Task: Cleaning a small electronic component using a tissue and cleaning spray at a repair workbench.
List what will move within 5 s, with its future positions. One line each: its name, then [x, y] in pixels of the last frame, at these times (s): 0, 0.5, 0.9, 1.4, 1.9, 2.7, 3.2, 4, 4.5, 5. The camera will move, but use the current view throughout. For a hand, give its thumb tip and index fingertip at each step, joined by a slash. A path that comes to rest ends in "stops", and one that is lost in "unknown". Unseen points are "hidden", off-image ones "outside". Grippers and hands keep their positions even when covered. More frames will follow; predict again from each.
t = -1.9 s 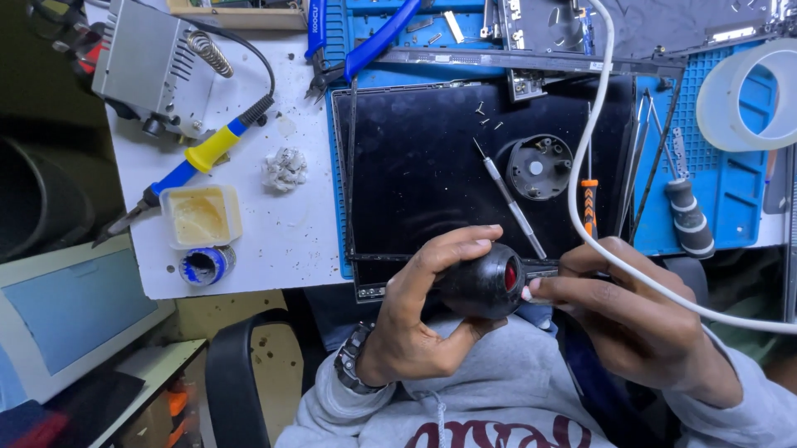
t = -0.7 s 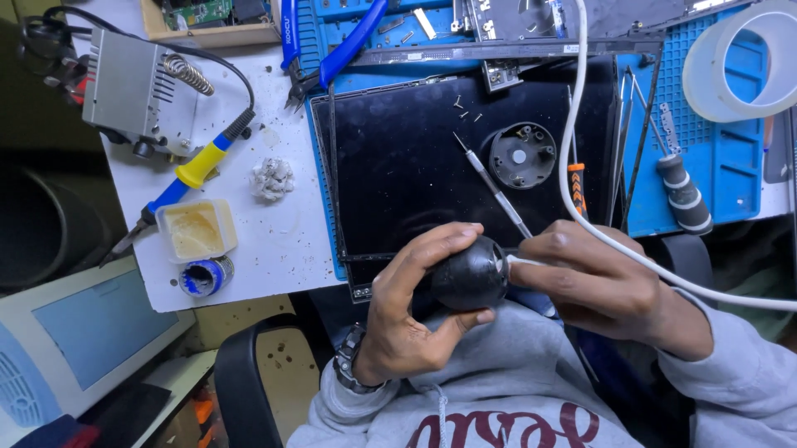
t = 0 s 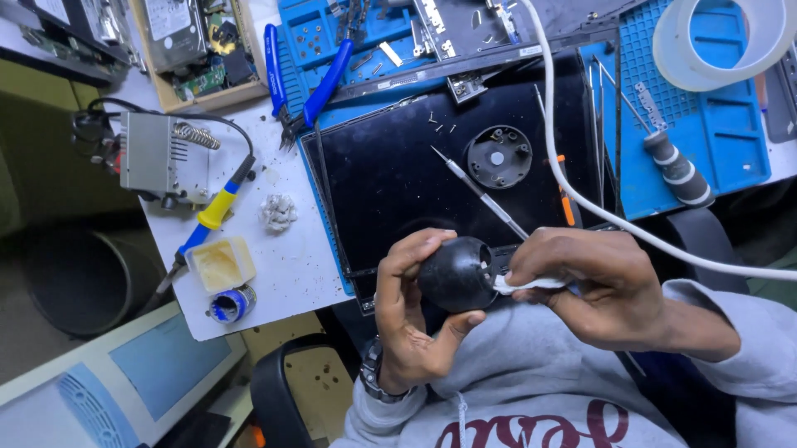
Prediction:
black round speaker housing: [458, 275] [468, 271] [473, 269] [470, 276] [482, 285] [485, 285] [482, 284] [494, 296] [474, 279] [481, 283]
twisted white tissue: [529, 284] [521, 268] [513, 255] [550, 260] [527, 289] [556, 286] [537, 291] [575, 304] [530, 287] [551, 266]
left hand: [484, 312]/[435, 244] [493, 309]/[439, 249] [499, 310]/[441, 250] [492, 304]/[451, 261] [499, 344]/[451, 249] [501, 347]/[447, 249] [513, 335]/[450, 266] [507, 359]/[456, 267] [490, 303]/[444, 272] [510, 330]/[448, 275]
right hand: [524, 284]/[514, 284] [544, 278]/[513, 268] [538, 265]/[516, 261] [513, 283]/[510, 278] [549, 295]/[537, 276] [544, 302]/[552, 284] [553, 298]/[542, 281] [541, 323]/[553, 292] [539, 297]/[531, 284] [524, 285]/[527, 266]

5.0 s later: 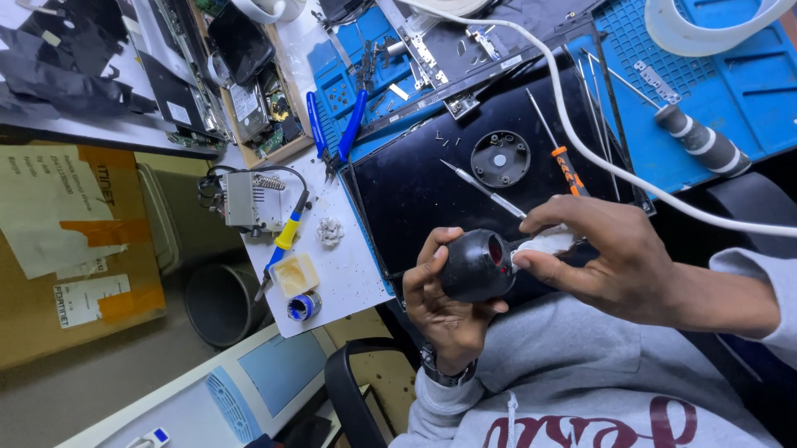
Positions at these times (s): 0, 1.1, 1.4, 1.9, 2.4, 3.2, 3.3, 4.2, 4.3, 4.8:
twisted white tissue: [545, 244] [518, 266] [518, 268] [515, 261] [521, 264] [534, 273] [527, 267] [545, 247] [513, 259] [528, 267]
left hand: [509, 306]/[443, 260] [495, 320]/[438, 257] [504, 309]/[443, 264] [489, 309]/[440, 246] [507, 303]/[448, 271] [505, 302]/[446, 267] [503, 303]/[443, 262] [490, 317]/[439, 250] [483, 315]/[434, 248] [505, 300]/[451, 272]
right hand: [520, 264]/[524, 247] [527, 277]/[517, 247] [525, 272]/[539, 275] [517, 276]/[524, 249] [520, 261]/[533, 281] [521, 260]/[552, 287] [520, 251]/[541, 276] [522, 269]/[528, 233] [529, 270]/[517, 242] [519, 255]/[539, 285]

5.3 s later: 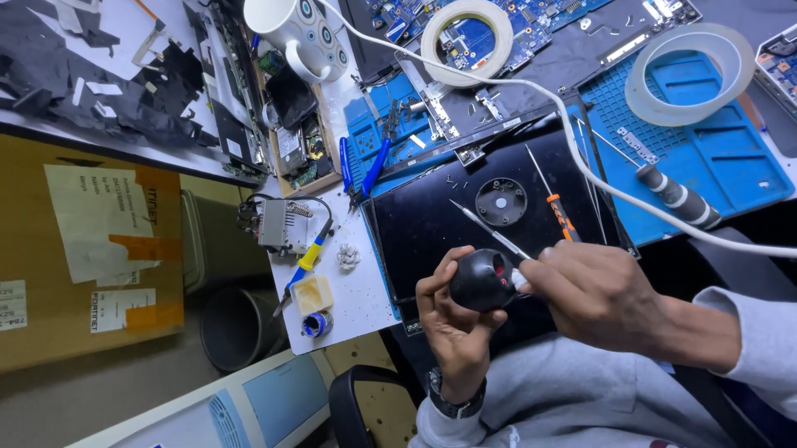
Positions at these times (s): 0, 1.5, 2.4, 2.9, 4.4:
black round speaker housing: [483, 280] [476, 293] [472, 287] [474, 287] [436, 299]
left hand: [504, 314]/[452, 275] [495, 330]/[445, 284] [483, 329]/[444, 276] [493, 321]/[449, 274] [407, 312]/[422, 270]
right hand: [526, 283]/[529, 278] [520, 294]/[508, 265] [515, 310]/[533, 282] [523, 291]/[527, 288] [540, 320]/[506, 279]

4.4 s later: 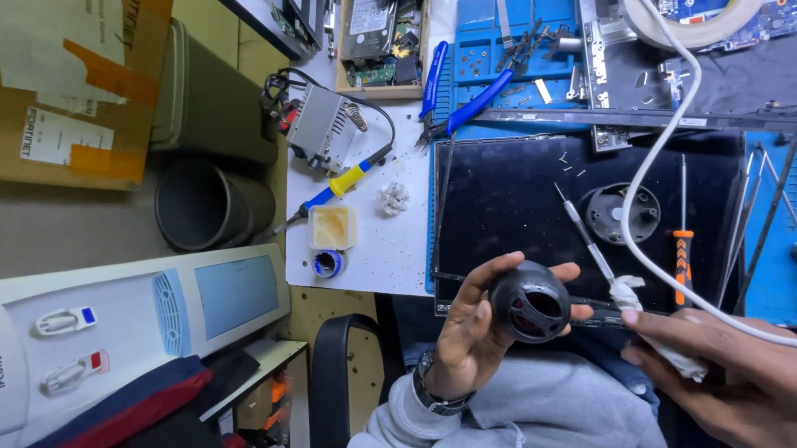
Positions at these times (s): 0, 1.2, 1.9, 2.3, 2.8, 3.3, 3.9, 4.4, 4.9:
black round speaker housing: [530, 302] [571, 309] [587, 328] [596, 331] [616, 339] [617, 341] [610, 340] [592, 329] [606, 336]
twisted white tissue: [654, 329] [645, 358] [649, 359] [635, 347] [670, 358] [660, 346] [684, 361] [668, 362] [670, 368]
left hand: [487, 304]/[518, 256] [602, 359]/[568, 298] [614, 369]/[588, 332] [620, 370]/[597, 344] [630, 389]/[608, 346] [631, 391]/[616, 352] [623, 392]/[604, 338] [604, 384]/[574, 325] [612, 391]/[590, 327]
right hand: [635, 366]/[618, 307] [606, 356]/[614, 338] [635, 370]/[637, 347] [635, 359]/[624, 347] [645, 364]/[648, 330] [671, 374]/[658, 346] [641, 364]/[665, 350] [657, 385]/[662, 362] [641, 381]/[645, 340]

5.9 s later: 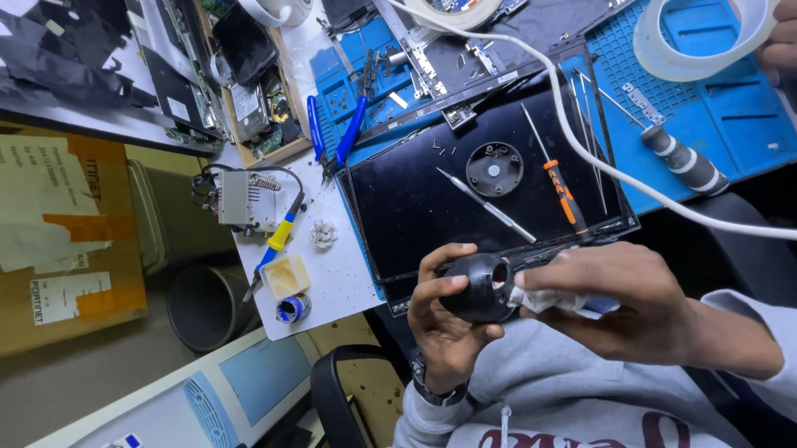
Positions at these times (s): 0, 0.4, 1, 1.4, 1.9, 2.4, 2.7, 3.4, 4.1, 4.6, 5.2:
black round speaker housing: [477, 287] [480, 285] [442, 281] [381, 319] [390, 338] [403, 269] [409, 253] [406, 253] [413, 256] [404, 255] [401, 256]
twisted white tissue: [548, 299] [521, 283] [557, 308] [551, 272] [538, 273] [529, 272] [585, 218] [565, 123] stops
silver craft knife: [487, 205] [487, 205] [487, 205] [487, 205] [487, 205] [487, 205] [487, 205] [476, 203] [516, 270] [471, 238] [456, 246]
left hand: [500, 330]/[462, 282] [499, 327]/[466, 283] [464, 318]/[430, 284] [412, 345]/[375, 287] [429, 364]/[381, 309] [442, 283]/[385, 254] [440, 264]/[388, 238] [444, 258]/[379, 230] [449, 269]/[376, 232] [435, 260]/[366, 234] [425, 258]/[365, 232]
right hand: [530, 319]/[522, 279] [548, 313]/[522, 289] [546, 324]/[548, 306] [543, 289]/[540, 275] [529, 291]/[527, 275] [521, 292]/[518, 275] [571, 242]/[575, 218] [481, 232]/[484, 223] [498, 280]/[478, 259] [442, 244]/[421, 233] [427, 249]/[420, 252]

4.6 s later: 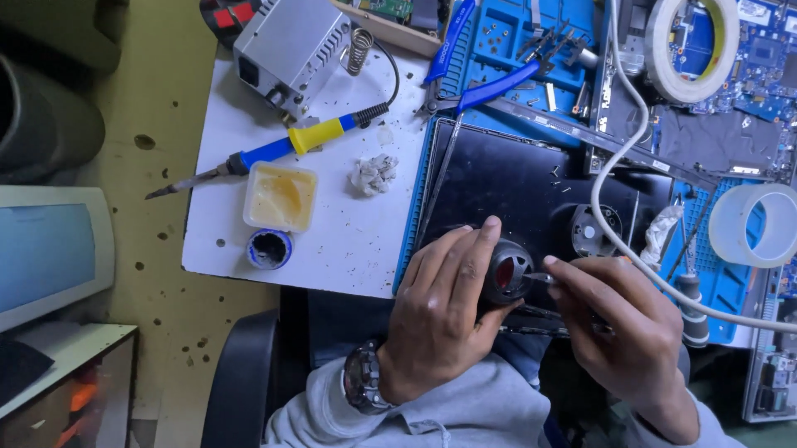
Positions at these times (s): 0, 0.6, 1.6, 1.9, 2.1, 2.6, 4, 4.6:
black round speaker housing: [506, 273] [506, 273] [516, 262] stops
silver craft knife: [560, 289] [548, 289] [541, 267] [536, 270] [536, 266] [538, 268] [544, 269] [535, 278]
left hand: [519, 292]/[493, 226] [513, 284]/[494, 224] [513, 276]/[504, 220] [496, 272]/[504, 218] [496, 273]/[505, 217] [497, 272]/[504, 218] [530, 264]/[505, 225] [537, 270]/[506, 226]
right hand: [558, 287]/[550, 264] [555, 287]/[543, 285] [553, 261]/[546, 245] [555, 261]/[547, 245] [561, 254]/[548, 244] [559, 256]/[548, 243] [561, 266]/[558, 248] [562, 279]/[551, 259]

